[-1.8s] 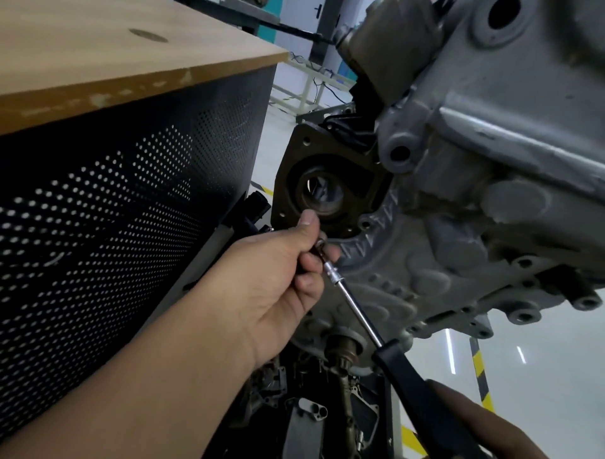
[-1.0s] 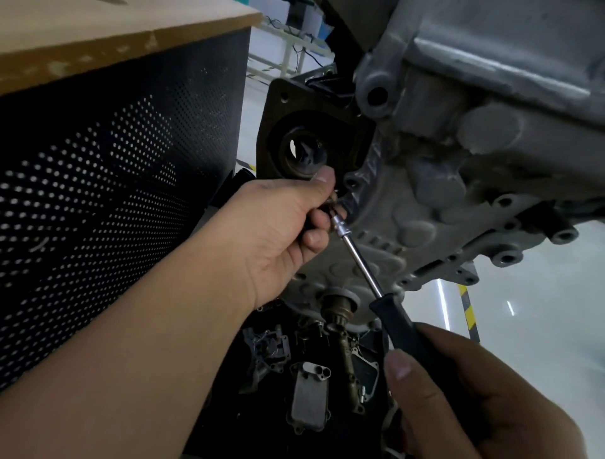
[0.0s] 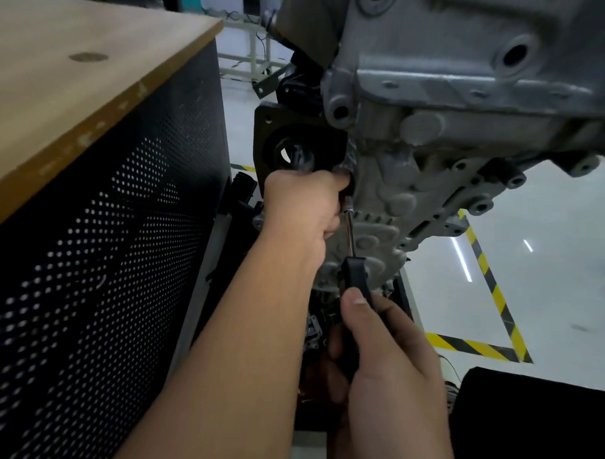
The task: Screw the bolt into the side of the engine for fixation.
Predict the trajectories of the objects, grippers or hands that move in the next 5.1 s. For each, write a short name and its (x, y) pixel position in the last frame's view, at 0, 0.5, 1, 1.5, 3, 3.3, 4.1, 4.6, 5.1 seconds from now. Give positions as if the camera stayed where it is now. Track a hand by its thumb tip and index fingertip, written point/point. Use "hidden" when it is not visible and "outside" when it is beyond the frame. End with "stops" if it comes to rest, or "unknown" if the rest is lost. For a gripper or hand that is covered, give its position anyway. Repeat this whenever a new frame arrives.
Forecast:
ratchet wrench with red grip and black-handled socket extension: (357, 293) (353, 260) (361, 241) (366, 236) (346, 249) (352, 254) (355, 246) (350, 244) (361, 247)
small metal bolt: hidden hidden hidden hidden (356, 156) (359, 158) (369, 148) (359, 150) (350, 159)
left hand: (342, 184)/(330, 179) (332, 155)/(339, 184) (332, 158)/(328, 165) (336, 154)/(341, 166) (354, 199)/(367, 235) (367, 212)/(369, 230) (354, 186)/(378, 223) (369, 193)/(372, 226) (386, 193)/(394, 217)
right hand: (343, 292)/(337, 309) (335, 255)/(325, 262) (348, 239)/(343, 232) (349, 228)/(351, 244) (427, 300)/(419, 293) (444, 299)/(438, 282) (470, 295)/(451, 279) (419, 318)/(431, 303) (395, 288)/(375, 276)

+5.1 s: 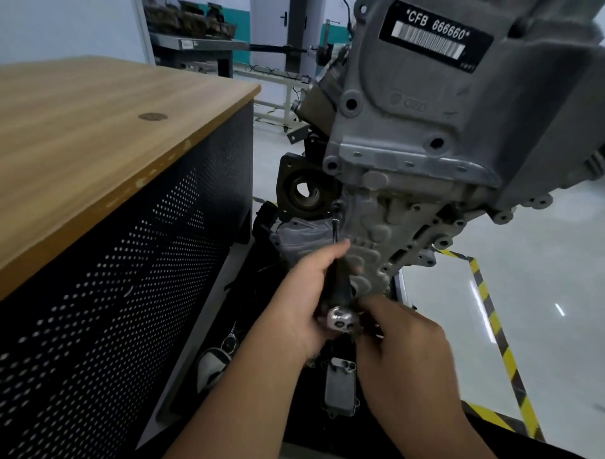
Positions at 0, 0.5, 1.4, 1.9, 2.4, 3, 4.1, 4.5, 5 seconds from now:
ratchet wrench with red grip and black-handled socket extension: (338, 289) (340, 288) (347, 281) (334, 281) (338, 281) (338, 286) (348, 290) (350, 314) (388, 352)
small metal bolt: (336, 217) (335, 214) (333, 213) (329, 212) (330, 214) (332, 213) (337, 214) (342, 235) (356, 256)
left hand: (362, 247)/(370, 266) (352, 255)/(359, 272) (359, 252)/(352, 286) (341, 255)/(333, 283) (327, 240)/(328, 265) (348, 261)/(338, 284) (367, 256)/(341, 268) (356, 276)/(336, 289) (382, 307)/(362, 324)
right hand: (364, 327)/(347, 314) (351, 336)/(352, 295) (337, 283)/(330, 282) (333, 278)/(321, 277) (300, 314)/(307, 298) (310, 323)/(311, 317) (334, 322)/(335, 318) (329, 356)/(332, 346) (373, 416)/(374, 403)

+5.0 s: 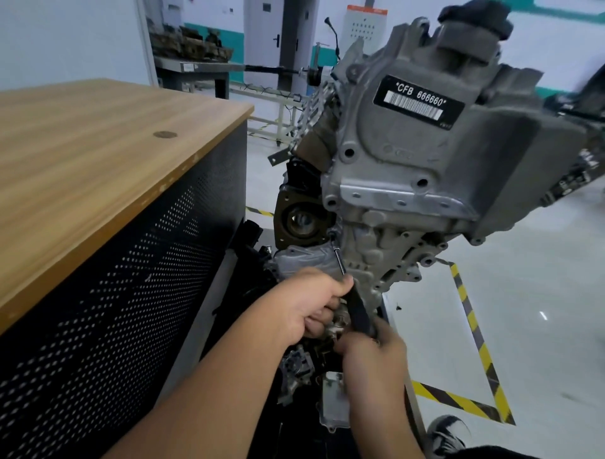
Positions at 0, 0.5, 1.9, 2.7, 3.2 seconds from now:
ratchet wrench with red grip and black-handled socket extension: (356, 309) (347, 306) (342, 305) (344, 307) (336, 311)
left hand: (354, 279)/(339, 290) (350, 277)/(335, 289) (359, 277)/(350, 291) (355, 282)/(349, 297) (331, 252)/(339, 267)
right hand: (345, 351)/(346, 342) (332, 344)/(327, 336) (330, 340)/(329, 327) (310, 347)/(317, 331) (318, 338)/(316, 326)

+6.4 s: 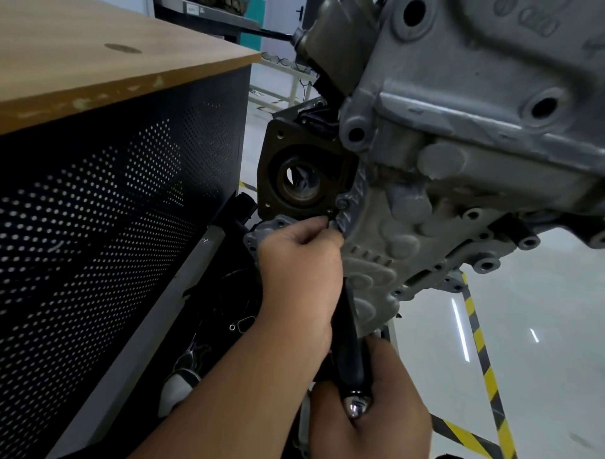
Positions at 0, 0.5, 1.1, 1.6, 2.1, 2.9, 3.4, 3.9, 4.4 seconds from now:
ratchet wrench with red grip and black-handled socket extension: (348, 341) (352, 365) (363, 329) (386, 354) (387, 342) (370, 337) (376, 368) hidden hidden
left hand: (341, 233)/(349, 218) (351, 249)/(374, 213) (350, 201)/(334, 214) (339, 199)/(326, 221) (338, 205)/(331, 208) (344, 198)/(334, 218) (290, 236)/(309, 223) unknown

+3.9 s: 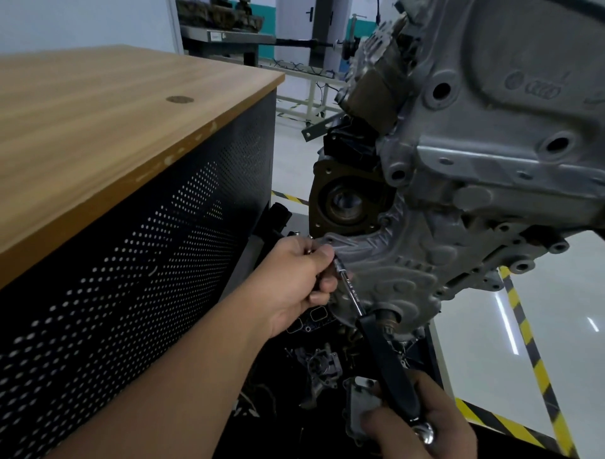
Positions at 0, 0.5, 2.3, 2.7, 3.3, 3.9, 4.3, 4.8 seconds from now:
ratchet wrench with red grip and black-handled socket extension: hidden hidden hidden hidden hidden (362, 346) (337, 349) (348, 346)

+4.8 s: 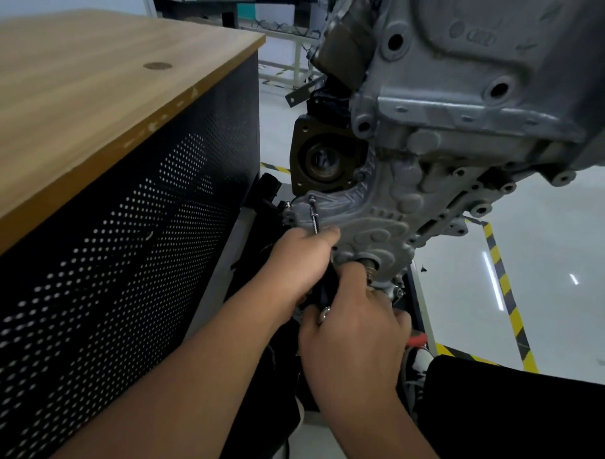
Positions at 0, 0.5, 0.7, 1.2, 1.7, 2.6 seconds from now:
ratchet wrench with red grip and black-handled socket extension: (326, 284) (298, 299) (296, 300) (301, 293) (342, 301) (333, 280)
small metal bolt: (312, 200) (312, 199) (314, 200) (319, 199) (330, 197) (346, 191)
left hand: (338, 225)/(338, 259) (322, 243)/(310, 270) (317, 230)/(311, 268) (317, 253)/(317, 275) (354, 261)/(351, 293) (353, 239)/(335, 267)
right hand: (306, 317)/(329, 290) (335, 345)/(346, 330) (339, 336)/(350, 327) (330, 340)/(362, 357) (382, 294)/(369, 313) (343, 292)/(323, 281)

